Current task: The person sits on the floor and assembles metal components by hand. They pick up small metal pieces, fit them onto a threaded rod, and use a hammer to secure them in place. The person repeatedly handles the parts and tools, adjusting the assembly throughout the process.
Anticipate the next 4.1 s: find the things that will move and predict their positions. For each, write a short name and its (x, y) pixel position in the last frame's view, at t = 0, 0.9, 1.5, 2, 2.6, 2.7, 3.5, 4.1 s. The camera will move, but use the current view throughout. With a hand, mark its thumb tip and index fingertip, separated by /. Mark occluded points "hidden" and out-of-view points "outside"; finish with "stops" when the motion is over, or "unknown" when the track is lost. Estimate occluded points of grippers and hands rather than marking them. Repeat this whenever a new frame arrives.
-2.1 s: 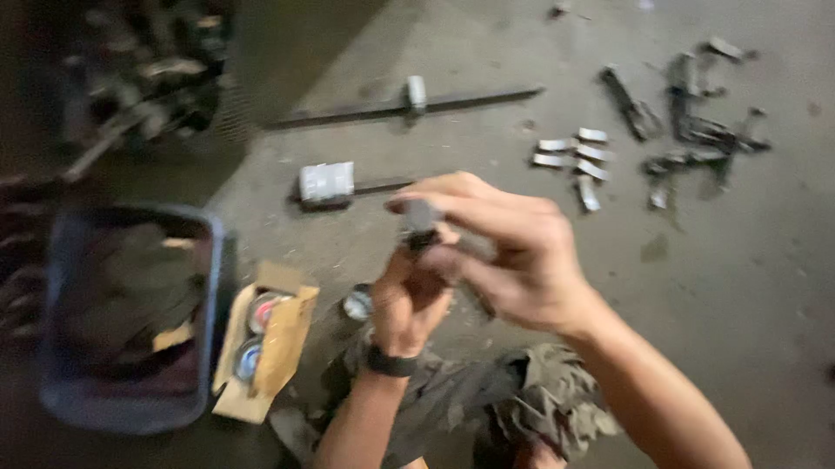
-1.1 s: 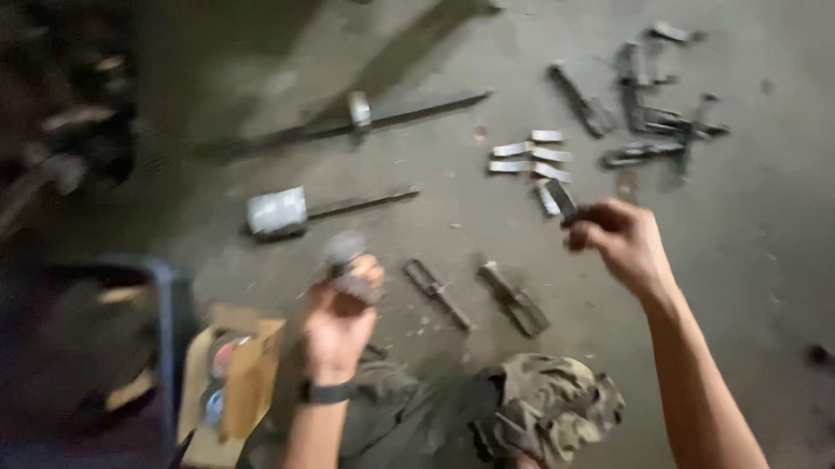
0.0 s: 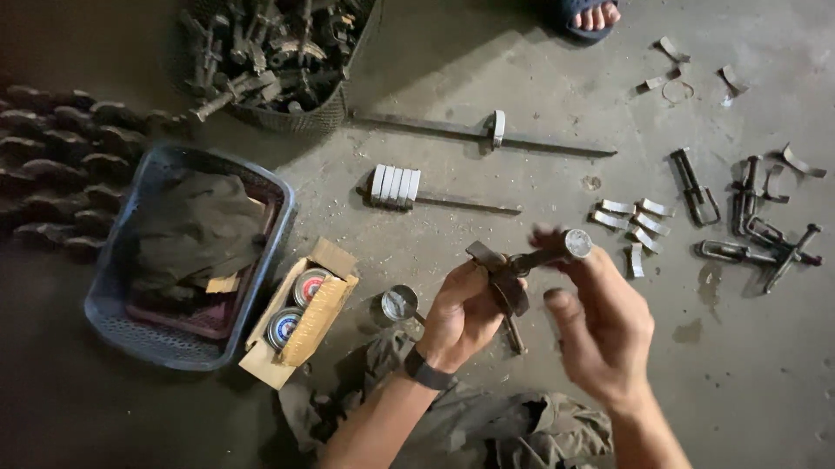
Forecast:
bolt clamp with curved metal block: (528, 262) (553, 277) (557, 279) (551, 298) (561, 300) (558, 291) (552, 305) (541, 319)
curved gray metal strip: (496, 271) (493, 257) (499, 254) (524, 274) (534, 270) (526, 260) hidden hidden
left hand: (480, 268)/(496, 263) (494, 275)/(507, 264) (498, 271)/(505, 252) (524, 293)/(522, 266) (534, 294)/(537, 265) (531, 283)/(531, 259) (510, 305)/(537, 250) (509, 289)/(538, 263)
right hand: (544, 279)/(557, 242) (569, 287)/(584, 250) (586, 292)/(605, 272) (579, 312)/(587, 331) (573, 315)/(576, 335) (572, 313)/(585, 300) (568, 317)/(570, 347) (553, 331)/(549, 361)

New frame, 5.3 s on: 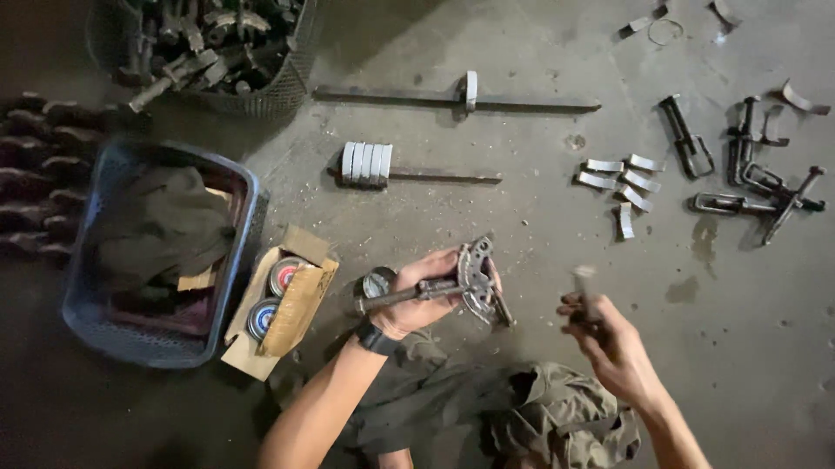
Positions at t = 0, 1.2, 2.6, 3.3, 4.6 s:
bolt clamp with curved metal block: (431, 289) (458, 298) (504, 295) (415, 244) (491, 349)
bolt clamp with narrow loop: (501, 307) (501, 307) hidden (496, 281) (514, 407)
bolt clamp with wide rectangular frame: (588, 307) (645, 362) (570, 308) stops
curved gray metal strip: (465, 279) (482, 277) hidden hidden hidden
left hand: (449, 251)/(486, 262) (469, 263)/(492, 254) (488, 289)/(505, 230) (444, 254)/(432, 240) (475, 360)/(481, 344)
right hand: (572, 331)/(568, 312) (650, 356)/(667, 321) (506, 322)/(508, 325) (491, 294)/(519, 285) (530, 453)/(495, 424)

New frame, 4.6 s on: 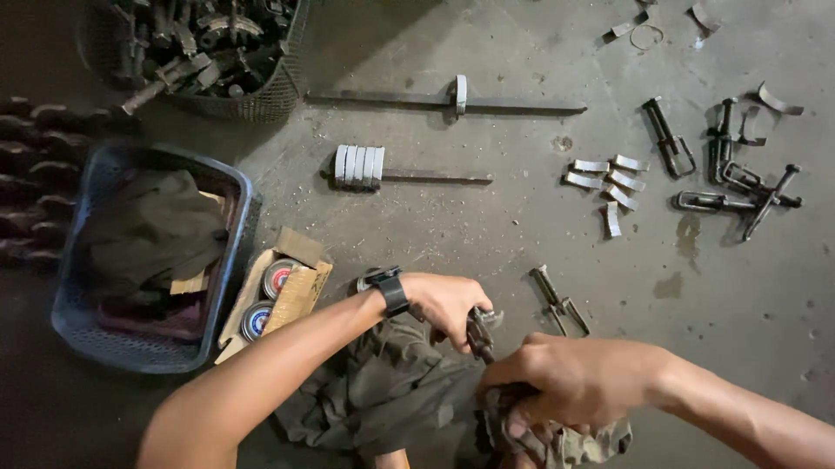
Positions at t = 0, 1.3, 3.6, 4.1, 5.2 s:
bolt clamp with curved metal block: (481, 339) (456, 258) hidden hidden hidden
bolt clamp with narrow loop: (502, 388) (579, 297) (471, 287) stops
long dark bolt clamp: (668, 137) (668, 137) (668, 137) (668, 137) (492, 208)
left hand: (465, 349)/(471, 335) (450, 224)/(436, 206) unknown
right hand: (517, 432)/(484, 406) (541, 318)/(536, 281) (462, 284)/(464, 267) (715, 187)/(729, 180) (489, 189)/(479, 172)

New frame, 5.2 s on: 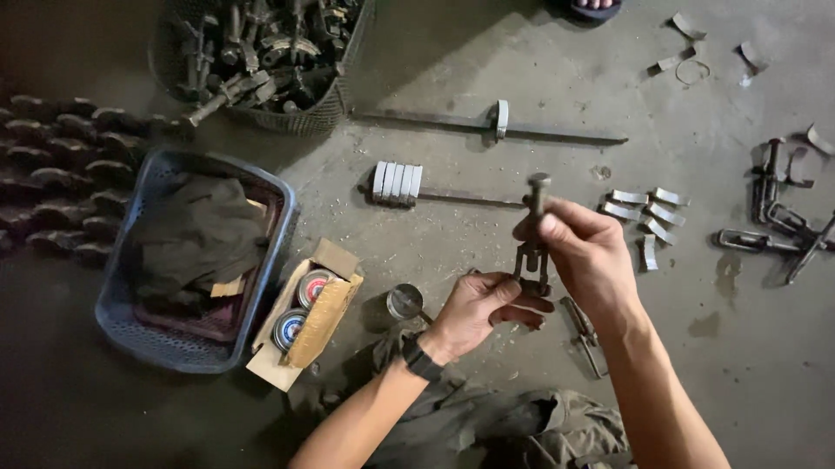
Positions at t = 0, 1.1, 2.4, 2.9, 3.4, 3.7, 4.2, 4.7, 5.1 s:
long dark bolt clamp: (535, 237) (377, 221) (503, 274) (496, 285) (472, 301) (488, 299) (534, 297) (584, 357) (593, 356)
curved metal block with holes: (416, 182) (442, 193) (484, 280) (486, 287) (473, 286) (477, 287) (488, 302) (509, 333) (515, 330)
short shiny curved metal piece: (650, 253) (650, 253) (650, 253) (650, 253) (650, 253) (647, 248) (525, 332) stops
left hand: (514, 282)/(536, 287) (352, 246)/(352, 230) (466, 284)/(478, 269) (470, 290)/(480, 270) (456, 291)/(474, 278) (461, 292)/(468, 279) (467, 306)/(495, 286) (500, 355)/(514, 318) (509, 351)/(521, 319)
right hand: (544, 223)/(530, 204) (451, 217)/(452, 217) (501, 284)/(511, 265) (550, 291)/(573, 240) (641, 256)/(681, 241) (638, 256)/(650, 248) (542, 351)/(558, 362) (529, 360)/(549, 351) (530, 352)/(543, 345)

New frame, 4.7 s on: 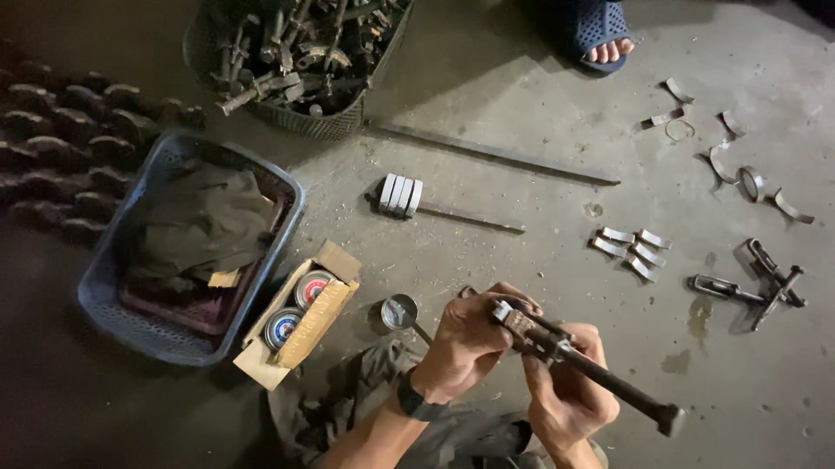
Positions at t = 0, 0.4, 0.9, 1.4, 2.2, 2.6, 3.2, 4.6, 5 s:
long dark bolt clamp: (574, 357) (581, 355) (544, 287) (498, 300) (426, 323) (489, 259) (523, 270) (569, 307) (577, 309)
curved metal block with holes: (513, 319) (518, 318) (512, 286) (502, 307) (427, 311) (474, 262) (486, 278) (503, 299) (508, 295)
curved gray metal strip: (719, 164) (719, 164) hidden hidden (744, 145) (605, 233) (514, 299) (500, 274) (511, 275)
left hand: (507, 335)/(520, 304) (514, 335)/(526, 307) (492, 284)/(514, 280) (478, 291)/(500, 285) (414, 297)/(426, 300) (457, 264)/(466, 254) (467, 279)/(486, 276) (494, 288)/(509, 275) (506, 291)/(517, 276)
right hand: (529, 348)/(549, 339) (530, 341)/(543, 334) (536, 291)/(555, 262) (589, 310)/(601, 278) (733, 169)/(732, 167) (594, 267)/(602, 258) (509, 308)/(524, 293) (582, 320)/(590, 306) (584, 321)/(605, 316)

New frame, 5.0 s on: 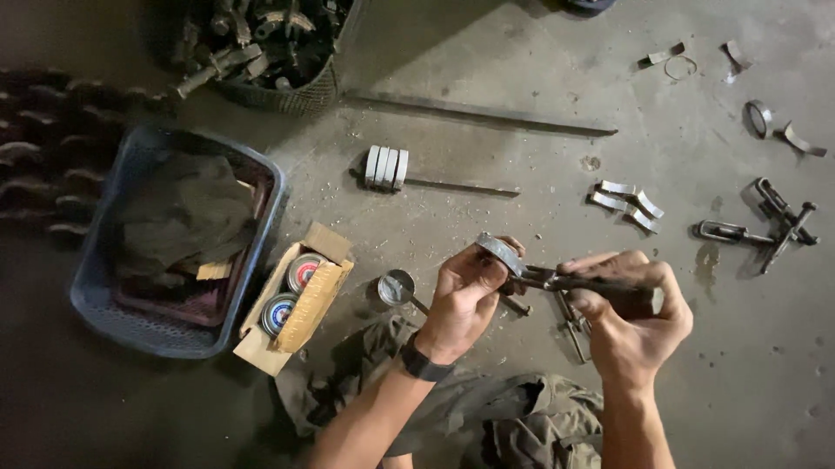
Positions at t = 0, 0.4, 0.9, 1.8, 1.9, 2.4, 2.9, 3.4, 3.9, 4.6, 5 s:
long dark bolt clamp: (574, 281) (544, 275) (562, 286) (553, 312) (549, 324) (530, 308) (519, 311) (529, 307) (513, 304) (505, 291) (447, 272)
curved metal block with holes: (504, 271) (490, 252) (514, 263) (524, 284) (531, 297) (519, 263) (522, 272) (520, 263) (505, 269) (498, 250) (478, 240)
short shiny curved metal piece: hidden hidden hidden hidden hidden hidden hidden (511, 280) (495, 283) (497, 260) (474, 251)
curved gray metal strip: (500, 251) (501, 243) (530, 262) (541, 288) hidden hidden hidden hidden hidden hidden hidden
left hand: (500, 267)/(512, 250) (506, 258)/(507, 244) (535, 285)/(540, 267) (542, 299)/(544, 277) (545, 311)/(549, 290) (495, 288)/(511, 260) (490, 284)/(523, 258) (515, 295)/(514, 257) (497, 291)/(481, 228) (491, 281)/(493, 249) (452, 238)/(475, 234)
right hand: (581, 294)/(603, 288) (577, 296)/(583, 292) (578, 313)/(585, 330) (561, 328)/(564, 337) (556, 332)/(555, 356) (534, 328)/(538, 342) (531, 323)/(524, 353) (539, 332)/(520, 357) (523, 333)/(507, 356) (512, 317)/(493, 337) (556, 330)/(578, 307)

